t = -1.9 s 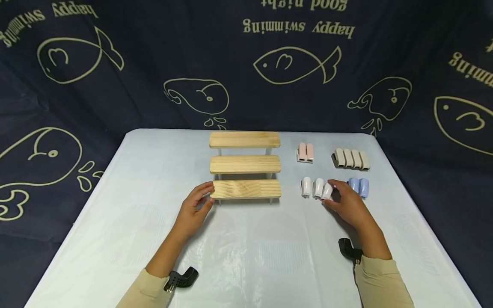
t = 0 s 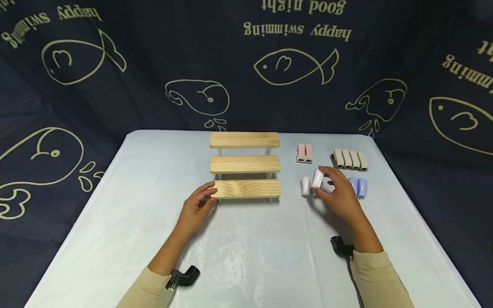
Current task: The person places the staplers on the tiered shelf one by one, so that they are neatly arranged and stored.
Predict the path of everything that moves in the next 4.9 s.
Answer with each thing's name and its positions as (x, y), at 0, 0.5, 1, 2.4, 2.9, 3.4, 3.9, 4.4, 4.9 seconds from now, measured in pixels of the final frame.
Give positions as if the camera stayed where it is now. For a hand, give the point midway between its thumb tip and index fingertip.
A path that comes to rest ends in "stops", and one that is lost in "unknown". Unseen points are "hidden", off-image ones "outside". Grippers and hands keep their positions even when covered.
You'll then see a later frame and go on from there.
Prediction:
white mini stapler: (317, 178) (292, 160) (262, 145) (218, 133) stops
right hand: (318, 179) (292, 161) (261, 144) (216, 132) (216, 132) (227, 140) (254, 161) (303, 175) (318, 186)

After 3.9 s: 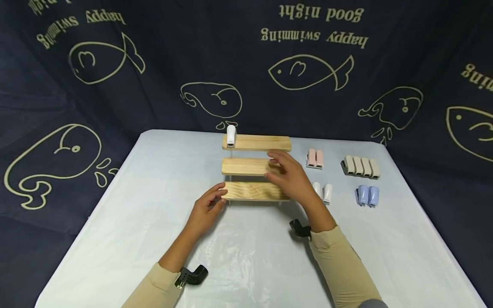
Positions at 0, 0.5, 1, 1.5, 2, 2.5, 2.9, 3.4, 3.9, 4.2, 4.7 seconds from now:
white mini stapler: (327, 193) (327, 193) (327, 193) (326, 193) (327, 193) (327, 193) (326, 194) (327, 191) (325, 189) (320, 189) (313, 191)
right hand: (267, 163) (314, 180) (329, 191) (328, 194) (329, 194) (329, 194) (328, 194) (329, 191) (325, 188) (321, 188) (314, 191)

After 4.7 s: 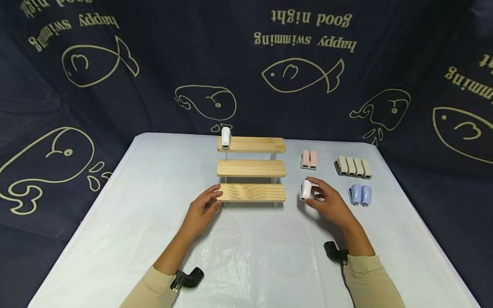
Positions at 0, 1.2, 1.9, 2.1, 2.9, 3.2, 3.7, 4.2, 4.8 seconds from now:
white mini stapler: (306, 189) (289, 194) (281, 187) (275, 182) (258, 160) (254, 154) (245, 147) (240, 140) (238, 138)
right hand: (307, 191) (290, 195) (281, 187) (276, 183) (259, 160) (254, 154) (244, 146) (239, 139) (237, 137)

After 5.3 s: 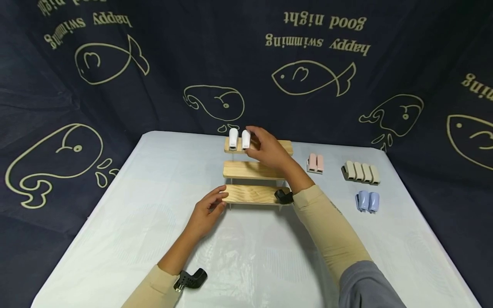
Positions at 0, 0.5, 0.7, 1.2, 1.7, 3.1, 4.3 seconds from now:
white mini stapler: hidden hidden hidden hidden (316, 197) (316, 196) (309, 189)
right hand: (246, 139) (256, 148) (261, 154) (286, 171) (316, 183) (318, 197) (310, 190)

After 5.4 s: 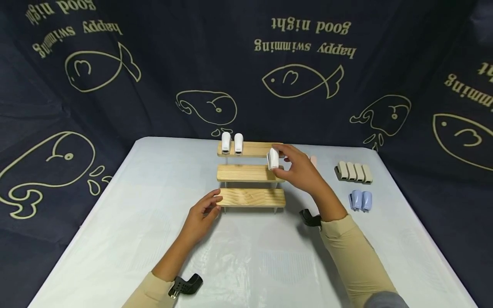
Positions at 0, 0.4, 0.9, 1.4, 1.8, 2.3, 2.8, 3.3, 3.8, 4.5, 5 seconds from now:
white mini stapler: (273, 158) (263, 150) (254, 144) stops
right hand: (273, 159) (262, 150) (253, 143) (251, 142) (251, 144) (269, 157) (314, 176) (353, 183) (362, 191) (365, 199) (366, 200)

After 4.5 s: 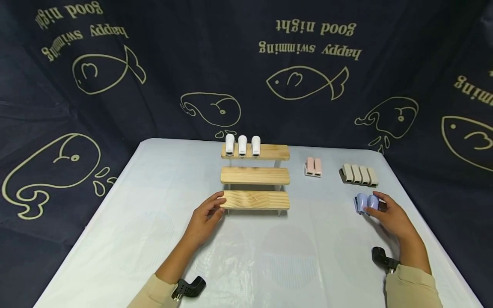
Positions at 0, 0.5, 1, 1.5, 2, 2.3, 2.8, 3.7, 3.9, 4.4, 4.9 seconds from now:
blue mini stapler: (373, 203) (374, 204) (373, 204) (373, 203) (376, 201) (375, 198) (361, 196) (341, 188) (335, 183) (313, 164) (287, 154)
right hand: (371, 202) (372, 204) (373, 204) (374, 203) (377, 198) (376, 195) (362, 194) (341, 187) (334, 182) (313, 164) (287, 153)

